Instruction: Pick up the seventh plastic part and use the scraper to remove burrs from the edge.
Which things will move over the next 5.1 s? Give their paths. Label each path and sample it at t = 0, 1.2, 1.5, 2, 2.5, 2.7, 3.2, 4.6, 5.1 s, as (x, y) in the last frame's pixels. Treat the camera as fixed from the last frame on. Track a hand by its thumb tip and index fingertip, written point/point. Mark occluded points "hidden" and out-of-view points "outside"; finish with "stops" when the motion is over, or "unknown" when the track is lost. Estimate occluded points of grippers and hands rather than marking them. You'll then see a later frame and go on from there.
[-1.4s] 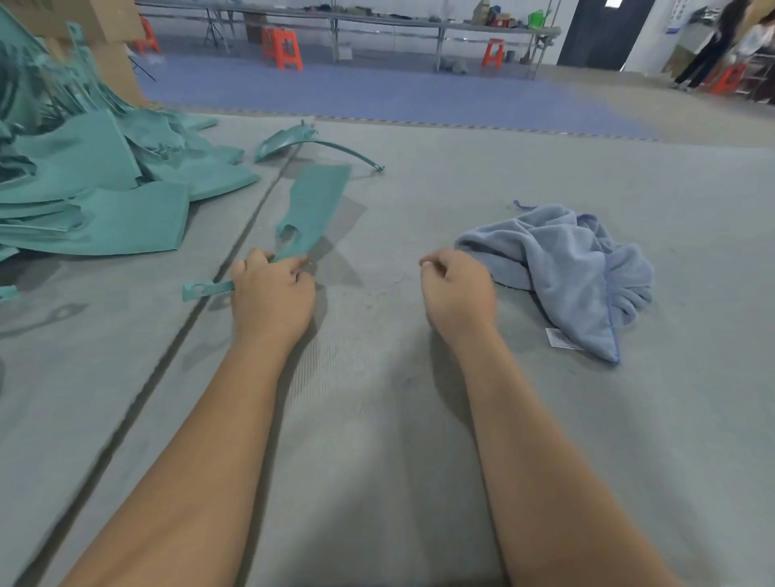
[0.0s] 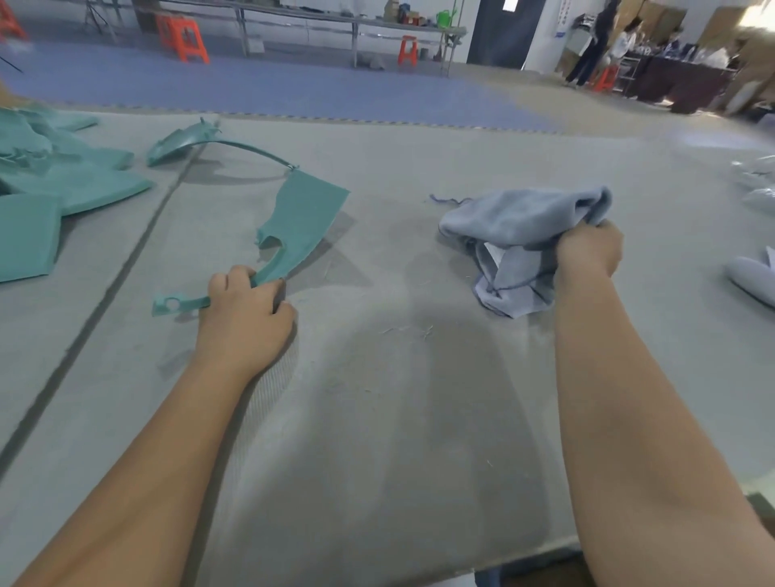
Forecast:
teal plastic part: (291, 236) (198, 196) (256, 228) (192, 163) (311, 236) (318, 238) (286, 190) (249, 203) (266, 196)
blue-grey cloth: (523, 236) (354, 234) stops
yellow-handled scraper blade: hidden (488, 287) (507, 266) (353, 203) (372, 250) (346, 245) (348, 249) (343, 265) (266, 289)
left hand: (279, 297)/(275, 289) (221, 284)/(185, 235) (254, 301)/(237, 281) (221, 277)/(204, 240) (220, 270)/(227, 237) (213, 287)/(211, 285) (227, 258)/(225, 269) (245, 258)/(263, 282) (195, 239)/(268, 293)
right hand: (583, 225)/(571, 237) (523, 291)/(520, 278) (525, 287)/(536, 284) (347, 223)/(330, 229) (349, 257)/(363, 268) (334, 268)/(349, 278) (337, 269)/(359, 276) (338, 241)/(322, 259) (277, 283)/(285, 306)

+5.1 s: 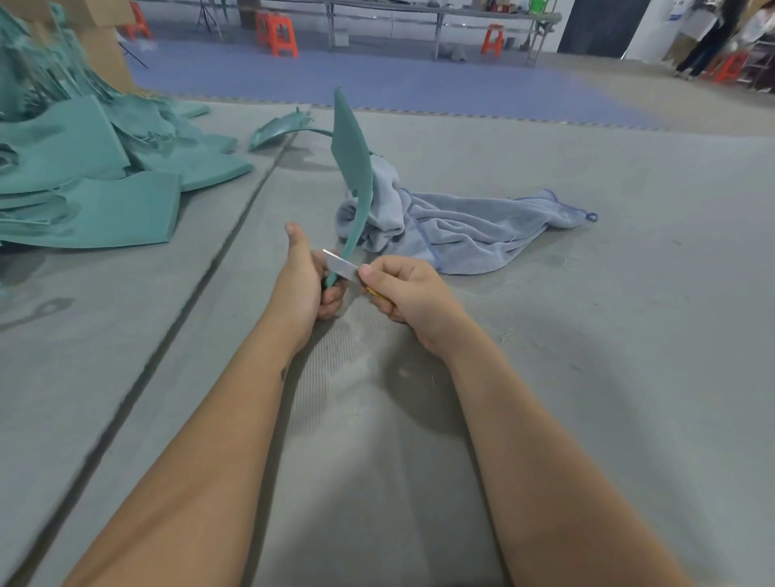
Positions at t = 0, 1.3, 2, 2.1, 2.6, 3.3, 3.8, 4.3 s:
teal plastic part: (361, 182) (364, 185) (377, 180) (362, 181) (256, 175) (316, 172) (345, 188) (372, 195)
blue-grey cloth: (446, 225) (446, 225) (446, 225) (446, 225) (446, 225) (489, 200) (493, 217) (493, 217)
yellow-handled scraper blade: (351, 272) (348, 274) (433, 236) (433, 235) (382, 207) (445, 195) (408, 225) (402, 230)
left hand: (292, 219)/(353, 276) (305, 220)/(345, 282) (350, 242)/(349, 290) (349, 248)/(358, 274) (280, 232)/(298, 248) (311, 234)/(320, 259) (338, 248)/(339, 269) (357, 258)/(344, 278)
right hand: (361, 268)/(367, 290) (360, 267)/(369, 290) (432, 235)/(431, 250) (433, 235)/(430, 250) (381, 204)/(367, 213) (451, 205)/(446, 218) (416, 227)/(406, 241) (400, 239)/(398, 253)

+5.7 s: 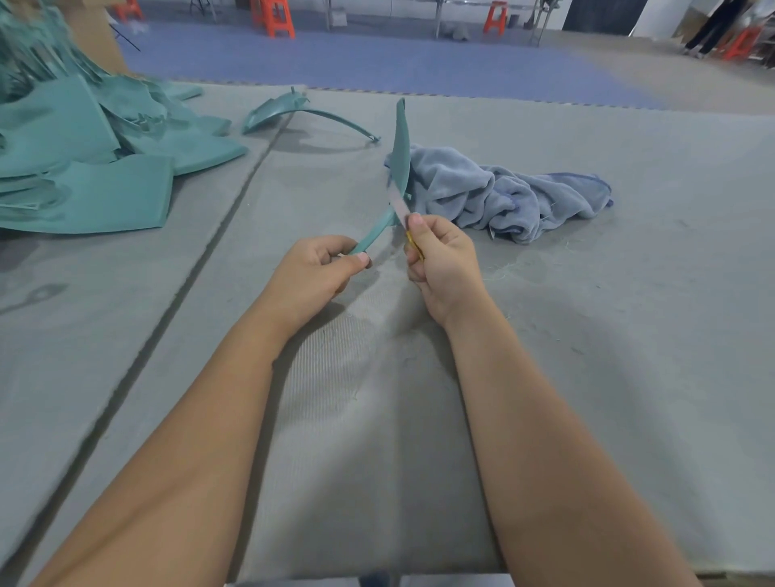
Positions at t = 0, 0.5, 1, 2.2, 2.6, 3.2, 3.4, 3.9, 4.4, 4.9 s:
teal plastic part: (400, 176) (395, 187) (383, 185) (398, 190) (399, 189) (389, 203) (383, 218) (392, 210) (396, 206) (397, 200)
yellow-handled scraper blade: (403, 214) (383, 230) (421, 213) (378, 228) (382, 225) (413, 215) (397, 219) (372, 233) (378, 224) (383, 220)
left hand: (361, 254)/(370, 267) (349, 244)/(363, 266) (342, 251)/(369, 250) (374, 237)/(383, 225) (375, 238)/(378, 216) (350, 251)/(349, 246) (361, 237)/(366, 226) (369, 239)/(368, 243) (384, 237)/(372, 244) (373, 227)/(361, 256)
right hand: (409, 218)/(408, 236) (391, 228)/(392, 244) (421, 214)/(416, 227) (392, 229)/(390, 244) (396, 226)/(394, 241) (415, 219)/(413, 231) (402, 222)/(402, 239) (384, 232)/(386, 249) (391, 228)/(390, 243) (396, 223)/(392, 238)

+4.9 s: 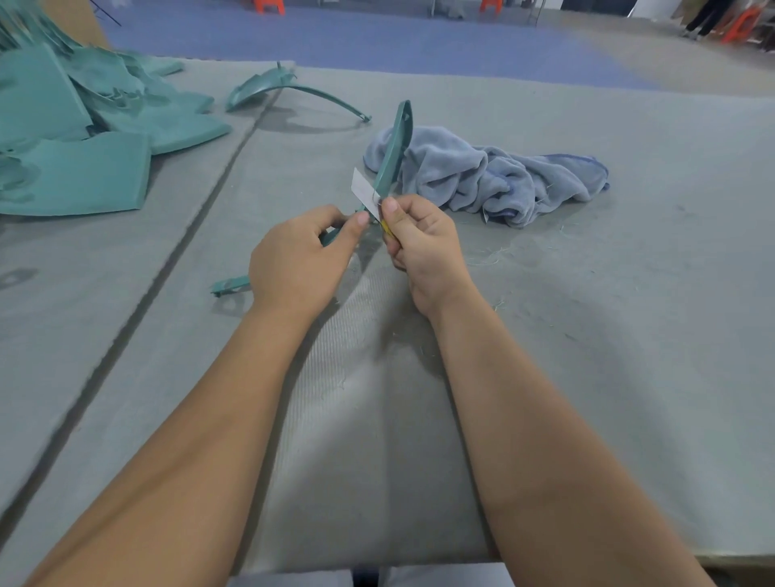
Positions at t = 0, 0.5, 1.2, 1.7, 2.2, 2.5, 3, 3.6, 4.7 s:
teal plastic part: (386, 179) (377, 182) (379, 184) (379, 180) (367, 199) (381, 183) (378, 199) (379, 185) (377, 179)
yellow-handled scraper blade: (372, 201) (360, 206) (354, 199) (360, 198) (393, 193) (366, 201) (408, 181) (357, 207) (346, 202)
left hand: (360, 208)/(348, 239) (352, 212)/(358, 228) (360, 193)/(353, 238) (365, 198)/(347, 236) (348, 209)/(356, 212) (354, 207)/(360, 218) (358, 212)/(361, 224) (345, 206)/(337, 229) (338, 210)/(329, 236)
right hand: (385, 204)/(380, 219) (373, 211)/(368, 224) (376, 211)/(372, 228) (379, 208)/(372, 222) (397, 183)/(391, 213) (377, 207)/(374, 228) (409, 192)/(404, 213) (367, 209)/(369, 235) (358, 202)/(363, 229)

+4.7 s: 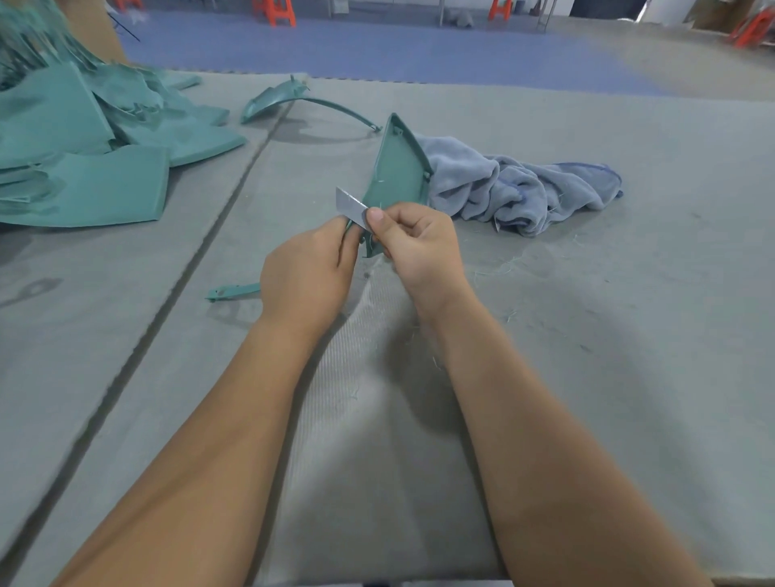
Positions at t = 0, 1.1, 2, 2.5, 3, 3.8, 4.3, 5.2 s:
teal plastic part: (390, 191) (388, 223) (394, 209) (379, 205) (370, 217) (374, 214) (377, 191) (369, 215)
yellow-handled scraper blade: (360, 214) (422, 169) (447, 151) (422, 162) (364, 191) (388, 178) (357, 206) (365, 186)
left hand: (351, 222)/(343, 247) (364, 227)/(346, 262) (364, 227)/(352, 255) (344, 217)/(338, 232) (349, 210)/(333, 244) (349, 216)/(330, 253) stops
right hand: (371, 213)/(376, 241) (390, 187)/(398, 204) (449, 165)/(434, 173) (428, 171)/(417, 189) (381, 198)/(378, 217) (398, 190)/(401, 213) (376, 209)/(376, 230) (383, 186)/(384, 219)

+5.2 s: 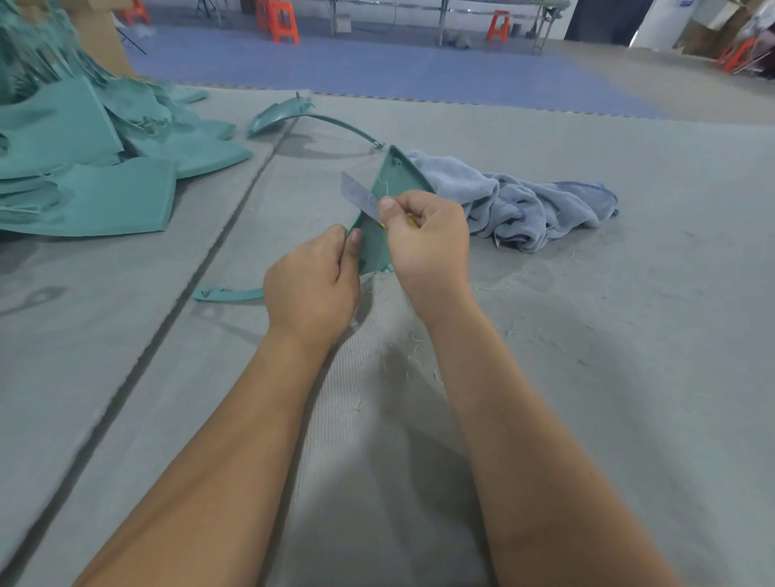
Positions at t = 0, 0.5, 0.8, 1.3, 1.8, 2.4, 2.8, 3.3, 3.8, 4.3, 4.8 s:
teal plastic part: (373, 230) (380, 227) (383, 229) (378, 231) (386, 228) (396, 227) stops
yellow-handled scraper blade: (369, 202) (394, 168) (402, 171) (378, 198) (403, 172) (484, 171) (456, 167) (505, 162) (450, 143) (419, 162) (447, 152)
right hand: (387, 202)/(388, 234) (414, 168)/(409, 202) (421, 181)/(413, 209) (398, 194)/(404, 231) (425, 176)/(423, 210) (440, 198)/(458, 207) (407, 166)/(429, 214) (444, 182)/(453, 195) (447, 165)/(440, 190) (429, 175)/(415, 204) (451, 170)/(427, 194)

